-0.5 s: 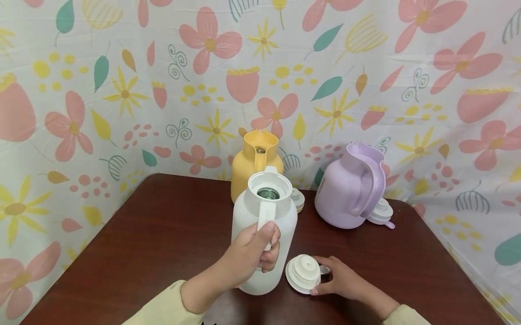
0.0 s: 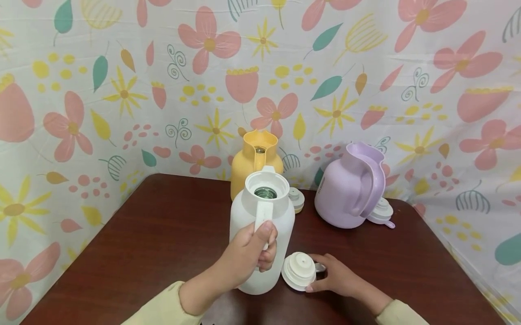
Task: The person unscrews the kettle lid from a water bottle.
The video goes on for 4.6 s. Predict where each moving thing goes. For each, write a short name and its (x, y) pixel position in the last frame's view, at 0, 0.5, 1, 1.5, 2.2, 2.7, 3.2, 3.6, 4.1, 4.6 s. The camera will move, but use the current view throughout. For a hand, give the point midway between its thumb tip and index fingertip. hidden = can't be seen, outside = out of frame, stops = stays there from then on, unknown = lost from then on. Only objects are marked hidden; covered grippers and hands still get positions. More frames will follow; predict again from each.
white thermos kettle: (262, 231) (253, 227) (241, 224) (226, 218) (199, 203) (186, 189) (180, 176) (179, 171) (179, 166) (179, 162)
white kettle lid: (299, 270) (291, 266) (281, 260) (266, 250) (241, 234) (227, 222) (218, 209) (216, 201) (215, 193) (214, 190)
left hand: (279, 235) (266, 231) (249, 224) (229, 214) (192, 193) (176, 175) (173, 159) (172, 152) (172, 147) (173, 142)
right hand: (313, 273) (307, 269) (296, 263) (282, 253) (256, 238) (244, 228) (234, 223) (228, 217) (225, 205) (228, 201)

